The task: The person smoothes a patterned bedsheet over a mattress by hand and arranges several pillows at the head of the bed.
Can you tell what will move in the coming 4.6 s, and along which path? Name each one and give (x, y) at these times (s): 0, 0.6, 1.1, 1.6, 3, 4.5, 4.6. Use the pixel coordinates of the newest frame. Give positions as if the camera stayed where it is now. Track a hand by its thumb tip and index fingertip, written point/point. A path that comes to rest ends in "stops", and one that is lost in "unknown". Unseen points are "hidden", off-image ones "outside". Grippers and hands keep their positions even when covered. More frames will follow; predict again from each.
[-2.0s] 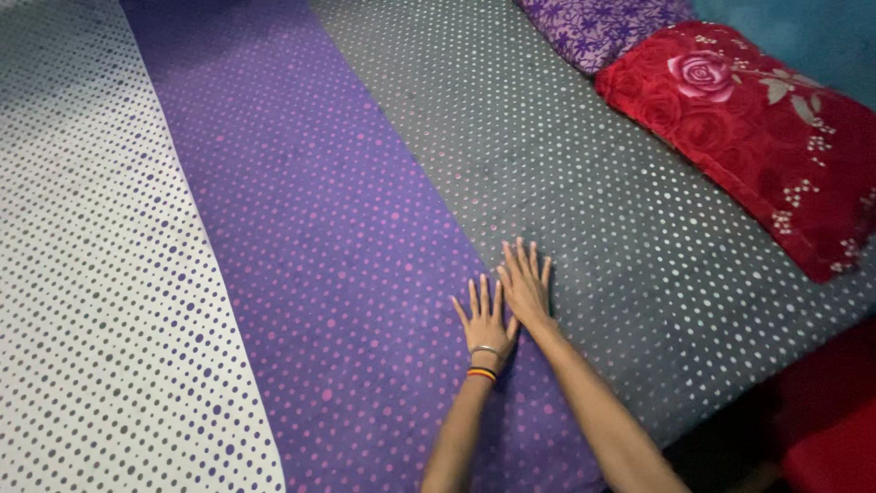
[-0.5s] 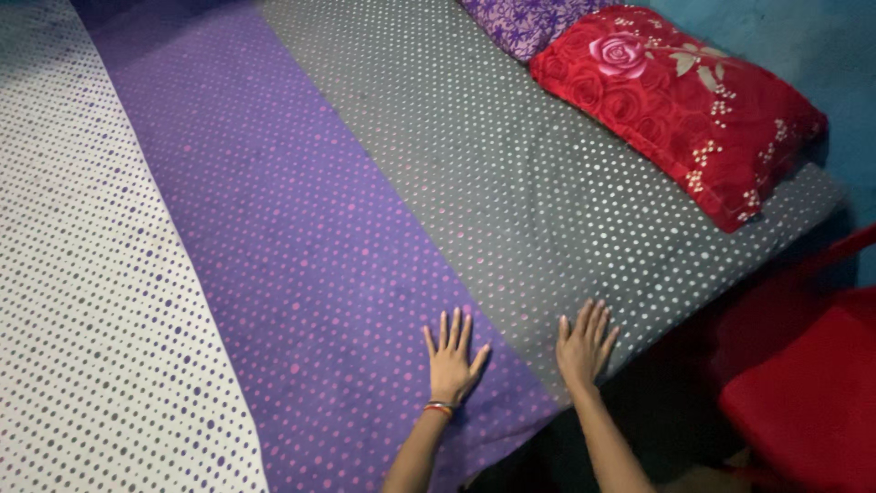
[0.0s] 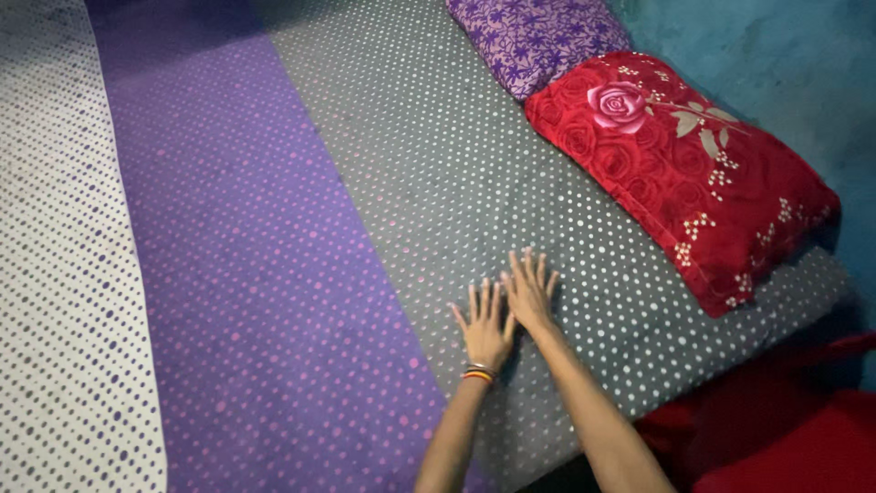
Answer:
dotted and striped bedsheet: (260, 246) (266, 264) (264, 264) (270, 260) (295, 266) (327, 283) (324, 279)
left hand: (515, 311)/(495, 281) (555, 343)/(529, 305) (584, 424)/(563, 379) (525, 455)/(528, 443) (528, 370)/(532, 360) (597, 346)/(580, 310) (599, 349)/(588, 313)
right hand: (508, 273)/(520, 249) (552, 293)/(574, 270) (629, 343)/(663, 324) (689, 373)/(673, 370) (597, 334)/(588, 325) (692, 378)/(684, 367) (712, 359)/(733, 341)

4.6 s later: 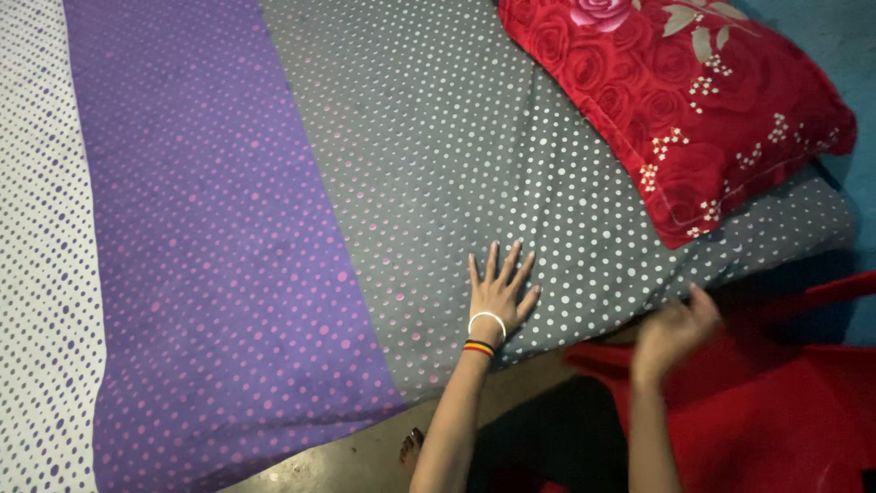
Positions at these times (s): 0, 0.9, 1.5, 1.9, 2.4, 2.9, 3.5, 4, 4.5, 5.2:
red rose-print pillow: (682, 96) (682, 96) (700, 77) (688, 102) (676, 96) (689, 75) (673, 90) (666, 80) (666, 80) (677, 74)
dotted and striped bedsheet: (239, 199) (295, 166) (265, 141) stops
left hand: (537, 288)/(531, 250) (539, 294)/(534, 258) (542, 269)/(536, 251) (648, 177)/(603, 179) (685, 183)/(636, 180) (708, 17)/outside (679, 26)/(657, 4) (511, 2)/(479, 11) (531, 20)/(516, 31) (541, 10)/(505, 0)
right hand: (663, 305)/(687, 287) (690, 250)/(720, 224) (825, 150)/(842, 149) (855, 114)/(850, 138) (845, 125)/(849, 132) (749, 14)/outside (704, 22)/(719, 3) outside outside outside

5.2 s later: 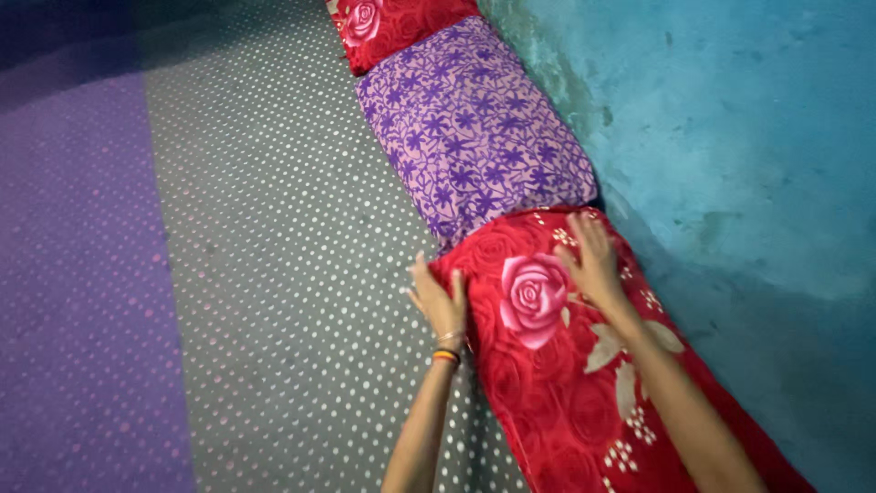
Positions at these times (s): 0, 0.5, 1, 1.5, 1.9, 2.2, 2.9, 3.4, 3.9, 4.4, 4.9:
red rose-print pillow: (595, 363) (612, 386) (607, 389) (602, 374) stops
dotted and striped bedsheet: (178, 274) (178, 274) (178, 274) outside outside outside outside outside (158, 468) (264, 422) (149, 443)
left hand: (458, 274)/(420, 259) (551, 368)/(533, 333) outside/(457, 484) outside outside outside outside outside outside outside outside
right hand: (559, 249)/(578, 217) (659, 353)/(674, 328) outside/(745, 473) outside outside outside outside outside outside outside outside

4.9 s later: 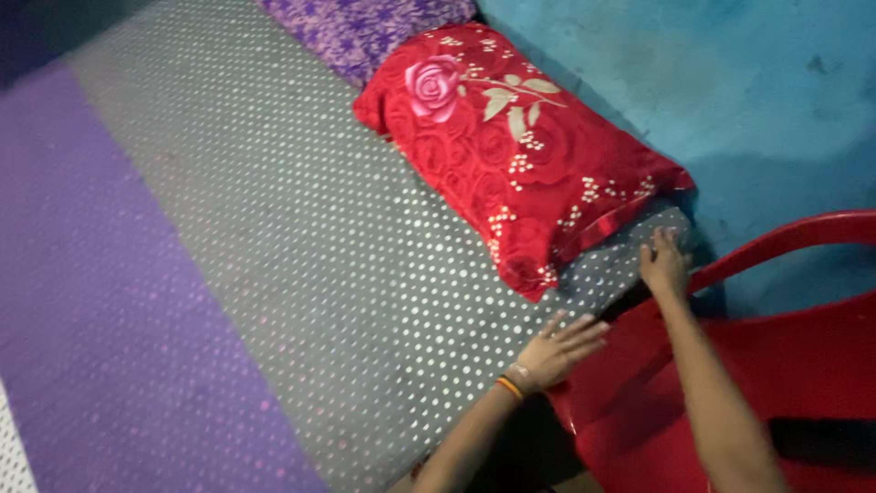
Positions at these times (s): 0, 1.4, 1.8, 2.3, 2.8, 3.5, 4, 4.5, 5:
dotted and striped bedsheet: (192, 274) (89, 371) (124, 360) (96, 378) (55, 399) (32, 422) outside (79, 372) (51, 385)
left hand: (570, 360)/(598, 342) (269, 375)/(244, 357) (264, 375)/(233, 361) (280, 393)/(246, 376) (165, 455)/(139, 436) outside/(156, 479) outside (95, 447)/(71, 433) outside
right hand: (643, 244)/(659, 225) (329, 350)/(302, 329) (305, 305)/(295, 276) (300, 423)/(288, 407) (225, 464)/(192, 455) (185, 492)/(164, 478) outside (129, 366)/(131, 336) outside

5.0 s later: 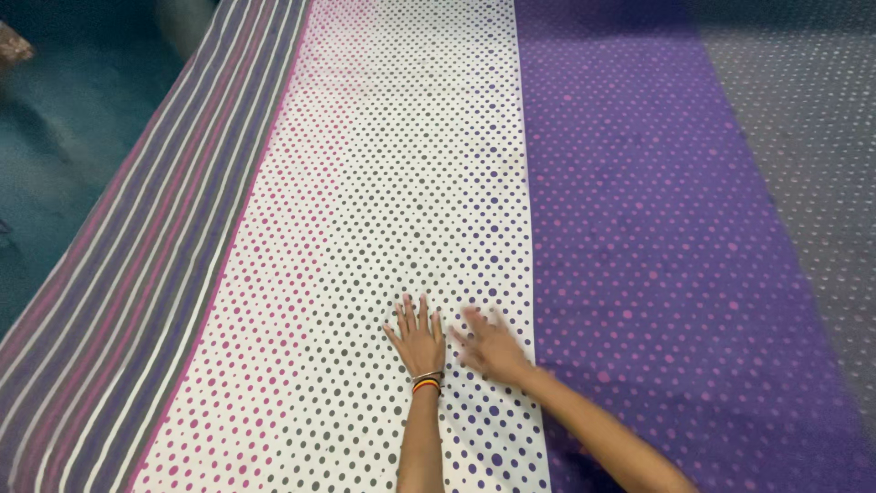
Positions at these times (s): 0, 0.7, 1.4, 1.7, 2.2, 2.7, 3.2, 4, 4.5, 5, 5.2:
dotted and striped bedsheet: (527, 240) (522, 226) (507, 245) (495, 265) (490, 280) (514, 277) (529, 260) (521, 279) (519, 273) (510, 246) (505, 247)
left hand: (435, 315)/(420, 295) (437, 320)/(422, 298) (453, 419)/(447, 380) (438, 456)/(433, 412) outside/(417, 463) outside (471, 442)/(478, 432) outside/(435, 483) (473, 448)/(465, 411) (440, 427)/(436, 396) (440, 427)/(437, 395)
right hand: (459, 357)/(454, 324) (540, 284)/(541, 258) (468, 428)/(451, 401) (443, 474)/(427, 436) outside/(422, 489) outside (538, 419)/(527, 401) outside/(529, 461) (532, 447)/(530, 411) (482, 420)/(488, 385) (484, 420)/(484, 386)

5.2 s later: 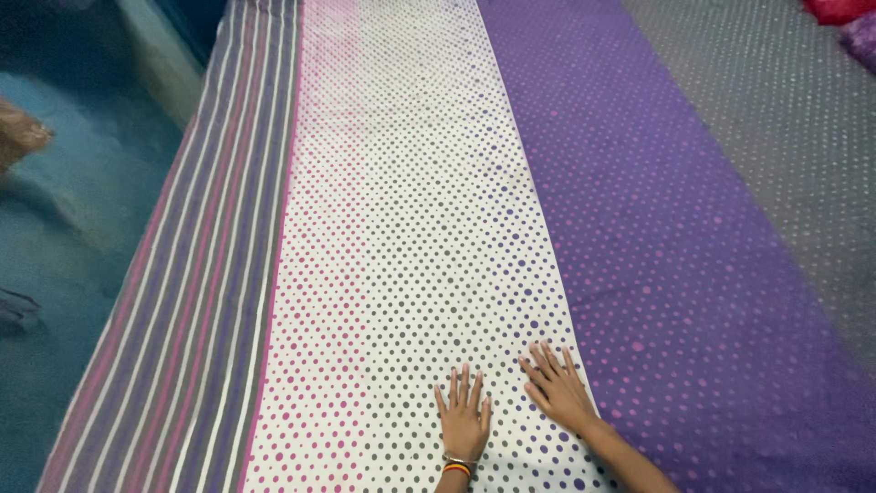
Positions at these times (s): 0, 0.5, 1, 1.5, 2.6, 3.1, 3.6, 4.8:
dotted and striped bedsheet: (527, 226) (527, 213) (505, 207) (504, 222) (470, 221) (530, 235) stops
left hand: (488, 401)/(480, 373) (484, 382)/(472, 367) (461, 322)/(447, 296) (458, 327)/(439, 302) (351, 404)/(326, 394) (379, 327)/(386, 332) (395, 295)/(416, 342) (467, 268)/(477, 319)
right hand: (527, 386)/(522, 355) (519, 397)/(507, 382) (519, 269)/(530, 242) (486, 303)/(493, 270) (389, 458)/(382, 426) (489, 326)/(481, 354) (554, 312)/(521, 353) (579, 287)/(550, 333)

